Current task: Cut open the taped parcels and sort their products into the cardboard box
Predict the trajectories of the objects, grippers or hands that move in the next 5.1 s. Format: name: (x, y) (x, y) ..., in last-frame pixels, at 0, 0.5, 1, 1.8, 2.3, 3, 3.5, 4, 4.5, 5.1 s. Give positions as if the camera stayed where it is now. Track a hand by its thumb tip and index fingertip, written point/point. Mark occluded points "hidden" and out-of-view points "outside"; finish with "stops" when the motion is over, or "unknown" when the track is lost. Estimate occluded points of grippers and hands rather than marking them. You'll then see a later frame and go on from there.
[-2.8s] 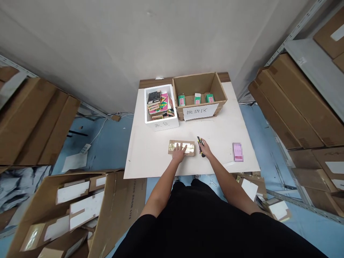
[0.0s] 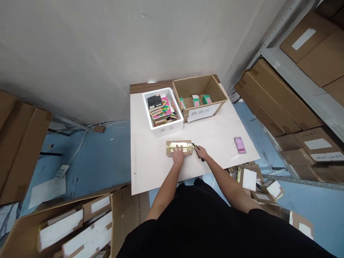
small brown cardboard parcel: (179, 148) (179, 148) (186, 154) (180, 153) (169, 152) (178, 148) (178, 148) (179, 148) (189, 147) (189, 145)
black and yellow utility knife: (198, 152) (202, 157) (200, 144) (191, 155) (182, 157) (177, 142) (177, 145) (193, 156) (204, 138) (208, 148)
left hand: (185, 154)/(182, 145) (185, 153)/(181, 146) (183, 156)/(179, 149) (176, 160)/(172, 153) (164, 160)/(158, 151) (183, 159)/(172, 144) (183, 160)/(171, 144) (183, 159)/(172, 144) (196, 155)/(187, 148) (193, 151)/(190, 144)
right hand: (194, 147)/(197, 151) (196, 154)/(200, 156) (193, 148)/(199, 146) (191, 148)/(190, 151) (180, 151)/(178, 152) (175, 144)/(175, 139) (174, 148)/(174, 143) (191, 157)/(190, 153) (196, 143)/(202, 135) (206, 147)/(204, 142)

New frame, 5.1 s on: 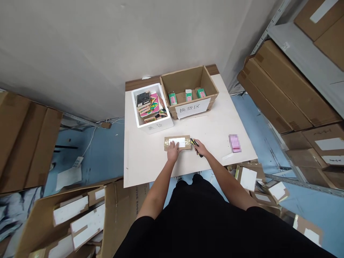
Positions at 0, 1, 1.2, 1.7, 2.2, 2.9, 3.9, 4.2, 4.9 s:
small brown cardboard parcel: (177, 143) (184, 144) (186, 144) (186, 145) (181, 148) (181, 147) (172, 148) (165, 149) (163, 150)
black and yellow utility knife: (196, 147) (199, 139) (193, 130) (201, 148) (202, 150) (202, 151) (208, 148) stops
left hand: (181, 149)/(179, 142) (179, 148)/(177, 143) (182, 156)/(180, 148) (184, 156)/(190, 143) (183, 155)/(185, 146) (182, 154)/(184, 146) (170, 151)/(162, 145) (164, 152)/(158, 146) (154, 152)/(150, 145)
right hand: (193, 146)/(193, 140) (192, 140)/(200, 133) (188, 134)/(195, 128) (194, 151)/(202, 142) unknown

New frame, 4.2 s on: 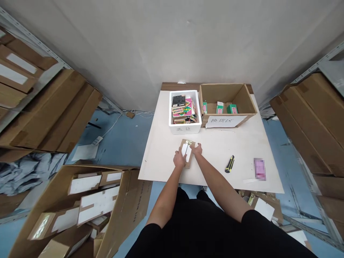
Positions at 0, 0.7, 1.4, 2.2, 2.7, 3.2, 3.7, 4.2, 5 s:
small brown cardboard parcel: (186, 153) (184, 153) (185, 155) (188, 153) (187, 152) (185, 153) (172, 149) (169, 151) (168, 151)
green and pink product box: hidden (189, 152) (190, 153) (191, 153) (188, 153) (187, 149) (198, 146) (202, 152) (206, 153)
left hand: (185, 155)/(180, 148) (176, 152)/(174, 144) (180, 171)/(183, 166) (183, 167)/(184, 168) (181, 167)/(183, 167) (181, 165)/(183, 166) (166, 163)/(169, 164) (166, 162)/(171, 156) (204, 156)/(209, 151)
right hand: (191, 146)/(197, 143) (194, 156)/(201, 149) (190, 154)/(186, 146) (191, 149)/(191, 144) (185, 154)/(187, 143) (187, 150)/(190, 142) (198, 148)/(204, 140) (202, 160)/(202, 151) (207, 159)/(207, 150)

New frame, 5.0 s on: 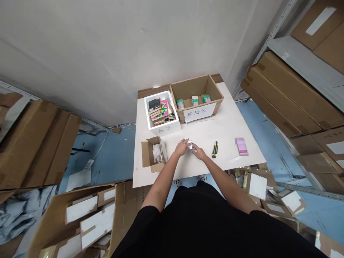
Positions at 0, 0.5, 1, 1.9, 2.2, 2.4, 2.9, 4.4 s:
light blue bottle with metal lid: hidden hidden hidden (188, 143) (187, 143) (186, 138) (183, 120) (182, 120)
left hand: (188, 149)/(192, 144) (189, 149)/(190, 140) (185, 140)/(185, 134) (189, 150)/(187, 139) unknown
right hand: (192, 151)/(191, 143) (192, 149)/(190, 144) (189, 146)/(193, 135) (188, 147)/(189, 143) (189, 144)/(189, 140) (190, 136)/(191, 130) (185, 114)/(189, 103) (180, 131)/(196, 106)

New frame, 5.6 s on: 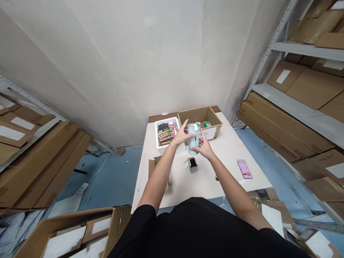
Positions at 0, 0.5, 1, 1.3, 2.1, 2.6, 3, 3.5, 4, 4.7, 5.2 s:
green and pink product box: (192, 165) (192, 165) (194, 164) (194, 165) (192, 166) (193, 167) (192, 166) (192, 164) (194, 165) (193, 165) (195, 138)
light blue bottle with metal lid: (193, 139) (193, 146) (193, 152) (192, 155) (190, 157) (191, 162) (192, 164) hidden hidden hidden hidden
left hand: (197, 134)/(188, 118) (195, 135)/(194, 129) (193, 145)/(188, 140) (191, 150)/(187, 144) (192, 158)/(191, 151) (193, 164)/(192, 157) (189, 162)/(186, 158) (190, 165)/(190, 158) (191, 169)/(192, 163) (191, 167)/(188, 161) (196, 137)/(192, 131)
right hand: (191, 147)/(200, 129) (194, 153)/(200, 136) (195, 163)/(195, 162) (195, 159)/(197, 164) (197, 163)/(198, 165) (196, 165)/(197, 166) unknown

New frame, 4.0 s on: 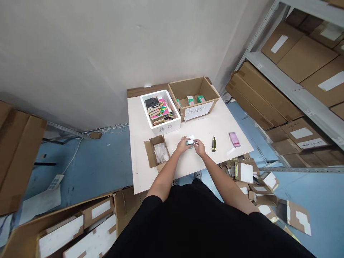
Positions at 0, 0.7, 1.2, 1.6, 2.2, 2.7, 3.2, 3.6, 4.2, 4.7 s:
small brown cardboard parcel: (159, 152) (159, 152) (159, 152) (159, 152) (159, 152) (159, 151) (159, 153) (159, 154) (162, 152) (189, 141)
green and pink product box: (190, 142) (188, 142) (190, 115) (187, 102) stops
small clear plastic scrap: hidden hidden hidden (185, 143) (185, 143) (185, 143) (181, 151) (179, 153) hidden hidden
left hand: (190, 146)/(191, 140) (189, 144)/(186, 139) (195, 114)/(189, 107) (182, 89)/(179, 80) (175, 125)/(174, 117) (167, 149)/(169, 143) (156, 159)/(159, 153) (160, 163)/(161, 158) (166, 168)/(165, 164) (185, 157)/(188, 156)
right hand: (193, 144)/(193, 141) (192, 143)/(193, 137) (199, 112)/(198, 106) (198, 84)/(198, 78) (186, 128)/(184, 122) (184, 147)/(181, 143) (183, 148)/(183, 145) (184, 156)/(182, 154) (165, 160)/(163, 148) (196, 155)/(195, 155)

